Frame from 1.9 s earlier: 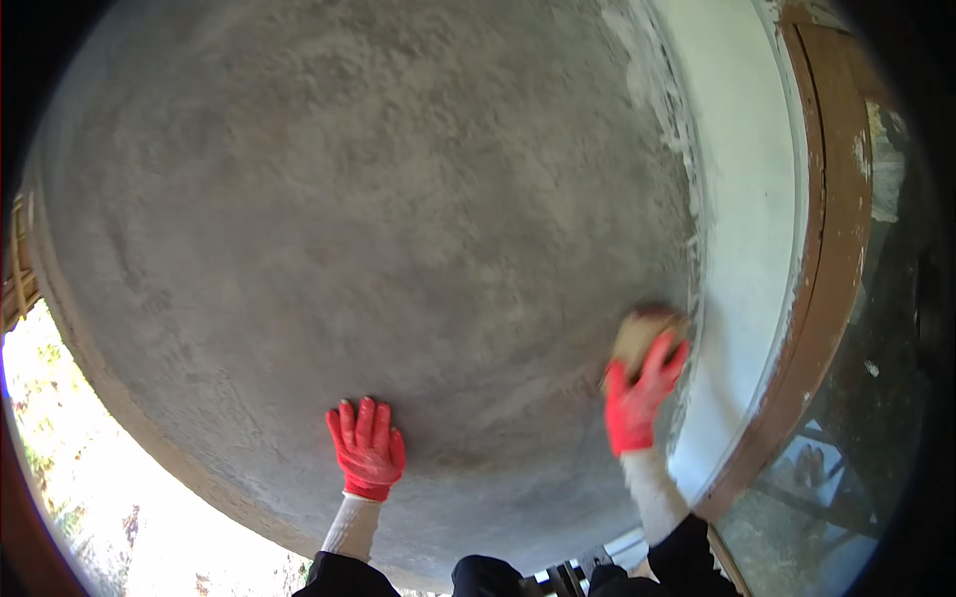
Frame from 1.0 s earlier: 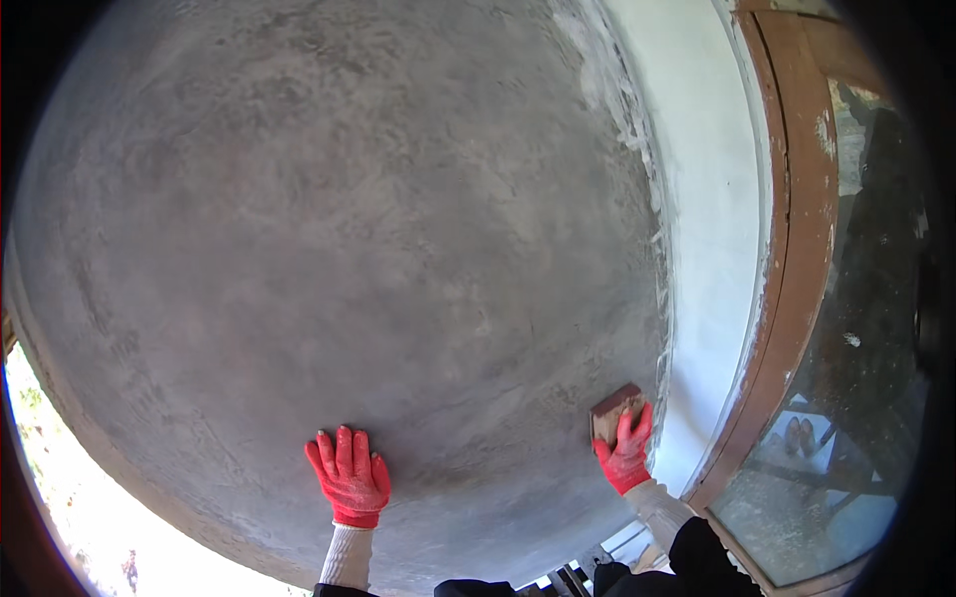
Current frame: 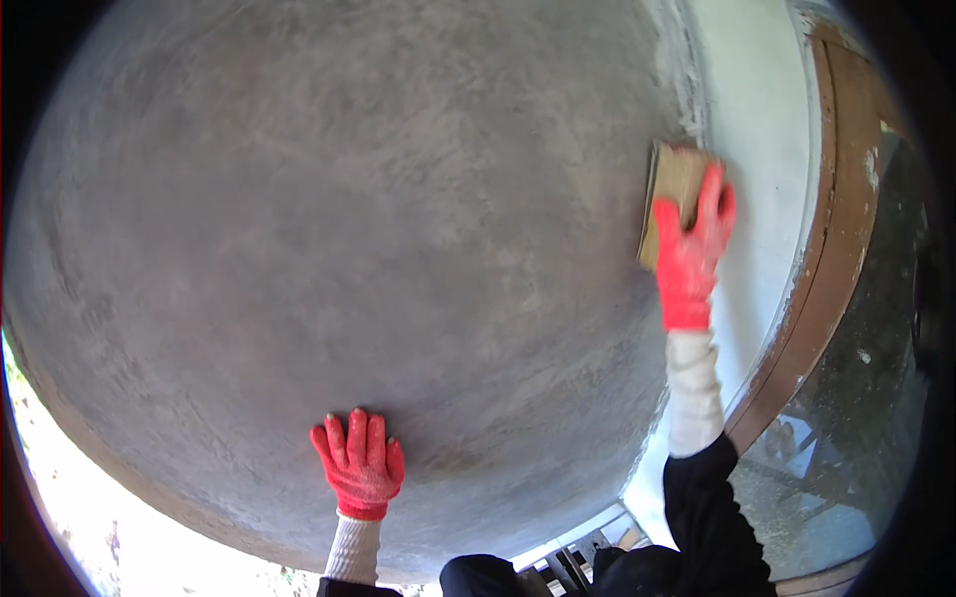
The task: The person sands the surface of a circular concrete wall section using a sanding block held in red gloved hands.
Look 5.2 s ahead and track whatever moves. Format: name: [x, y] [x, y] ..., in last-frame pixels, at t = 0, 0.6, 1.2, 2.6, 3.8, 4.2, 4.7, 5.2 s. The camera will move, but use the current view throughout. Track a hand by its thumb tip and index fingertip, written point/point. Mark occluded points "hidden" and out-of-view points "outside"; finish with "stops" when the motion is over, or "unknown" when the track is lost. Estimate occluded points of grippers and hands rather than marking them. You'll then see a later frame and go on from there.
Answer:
brown sanding block: [677, 201] [648, 335] [612, 376] [484, 445] [418, 493] [103, 284] [161, 393] [199, 425]
left hand: [386, 436]/[367, 410] [340, 430]/[322, 401] [351, 425]/[336, 394] [360, 426]/[347, 396] [362, 571]/[326, 554] [370, 588]/[345, 574] [319, 541]/[290, 525] [225, 401]/[189, 439]
right hand: [653, 200]/[708, 160] [632, 334]/[679, 311] [590, 380]/[641, 350] [467, 480]/[475, 455] [429, 510]/[407, 521] [137, 320]/[85, 291] [200, 423]/[144, 398] [203, 365]/[162, 351]

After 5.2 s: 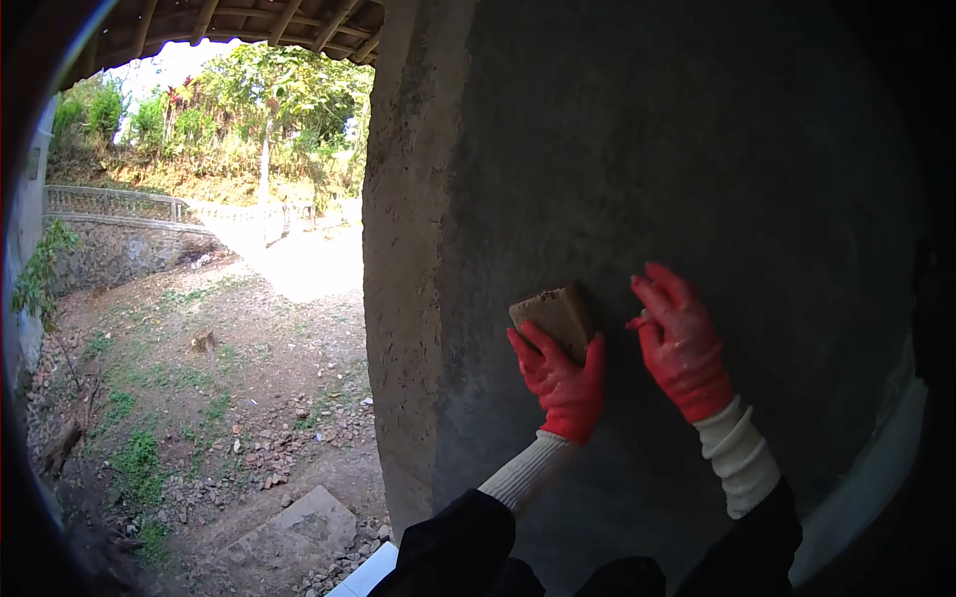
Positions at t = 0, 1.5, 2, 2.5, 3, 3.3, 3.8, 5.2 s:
brown sanding block: [551, 324] [465, 314] [482, 445] [482, 439] [671, 451] [823, 440] [763, 411] [872, 407]
left hand: [596, 335]/[524, 320] [490, 330]/[445, 286] [504, 448]/[455, 430] [497, 439]/[443, 428] [652, 503]/[646, 460] [620, 470]/[615, 427] [645, 435]/[645, 392] [608, 395]/[607, 362]
right hand: [649, 315]/[639, 280] [756, 262]/[762, 230] unknown

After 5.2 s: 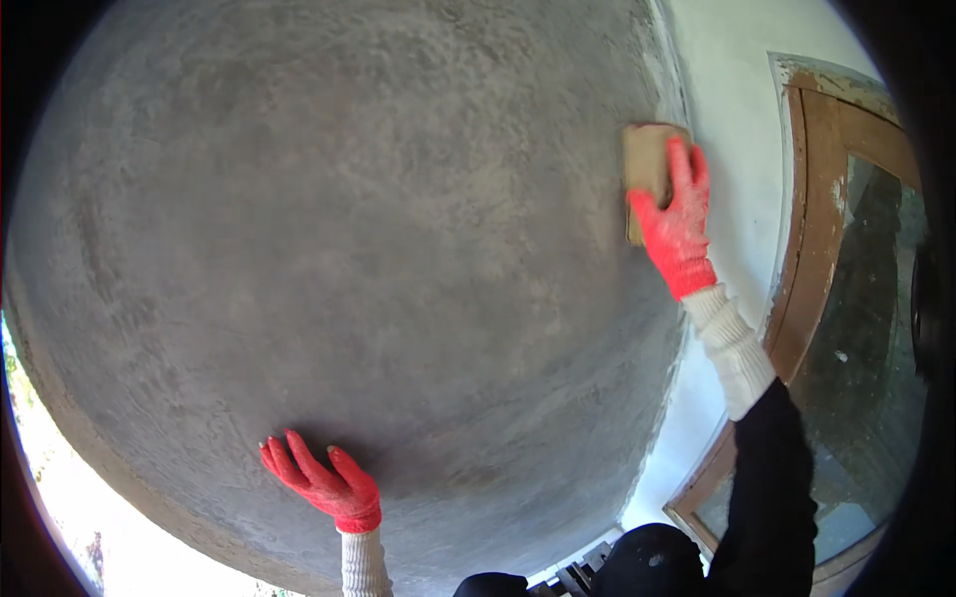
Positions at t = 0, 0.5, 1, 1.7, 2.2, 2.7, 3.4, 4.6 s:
brown sanding block: [654, 176] [568, 340] [643, 307] [528, 475] [500, 491] [495, 483] [501, 478] [518, 483]
right hand: [620, 219]/[652, 160] [595, 349]/[592, 308] [604, 348]/[643, 303] [531, 485]/[534, 468] [488, 512]/[492, 484] [499, 491]/[513, 469] [491, 496]/[507, 473] [516, 498]/[534, 474]

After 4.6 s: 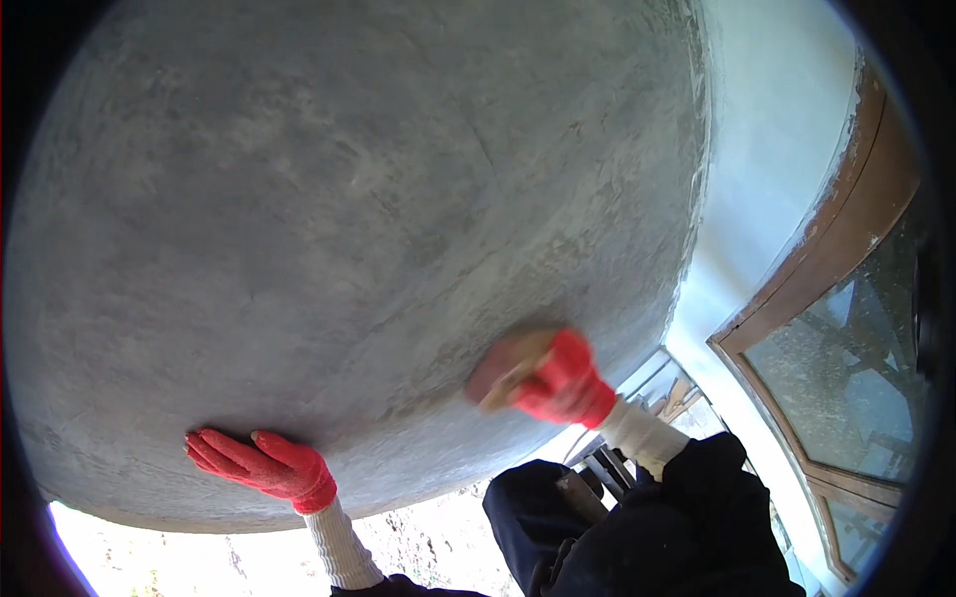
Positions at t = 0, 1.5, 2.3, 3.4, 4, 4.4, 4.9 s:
brown sanding block: [512, 367] [403, 407] [364, 449] [392, 483] [439, 431] [544, 310] [552, 318]
left hand: [252, 428]/[195, 425] [473, 387]/[409, 422] [398, 436]/[351, 477] [391, 465]/[391, 492] [476, 432]/[427, 447] [504, 458]/[447, 440] [464, 446]/[466, 421]
right hand: [517, 383]/[527, 357] [440, 433]/[407, 424] [334, 420]/[273, 436] [524, 398]/[460, 382] [500, 430]/[466, 420] [541, 353]/[580, 306] [542, 348]/[586, 304]

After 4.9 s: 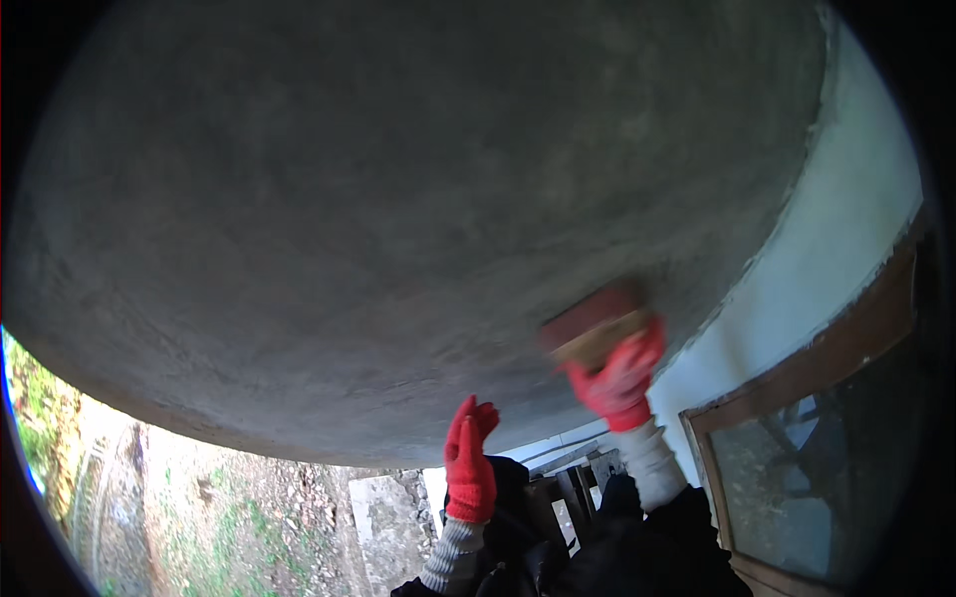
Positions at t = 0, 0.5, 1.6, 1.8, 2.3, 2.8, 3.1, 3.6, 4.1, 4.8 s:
brown sanding block: [597, 327] [602, 327] [654, 301] [722, 276] [743, 269] [683, 304] [592, 343] [744, 228] [690, 324] [722, 287]
left hand: [462, 420]/[468, 397] [487, 429]/[476, 395] [481, 431]/[481, 394] [449, 438]/[439, 401] [433, 438]/[419, 400] unknown
right hand: [573, 351]/[636, 324] [583, 345]/[641, 323] [629, 323]/[687, 303] [677, 281]/[738, 279] [702, 266]/[757, 271] [651, 313]/[705, 309] [571, 356]/[638, 336] [709, 230]/[783, 219] [669, 320]/[723, 310] [693, 291]/[756, 273]

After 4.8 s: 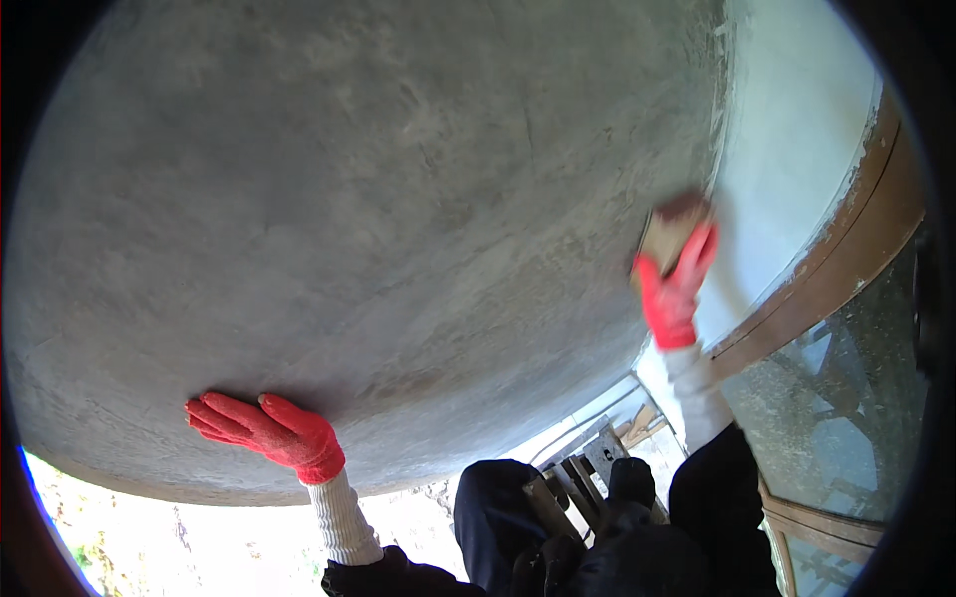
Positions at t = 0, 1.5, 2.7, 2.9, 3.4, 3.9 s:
brown sanding block: [671, 237] [648, 134] [551, 213] [534, 373] [490, 356] [338, 355]
right hand: [640, 250]/[705, 212] [606, 178]/[710, 114] [508, 306]/[577, 242] [522, 389]/[530, 380] [477, 392]/[469, 383] [352, 414]/[333, 383]

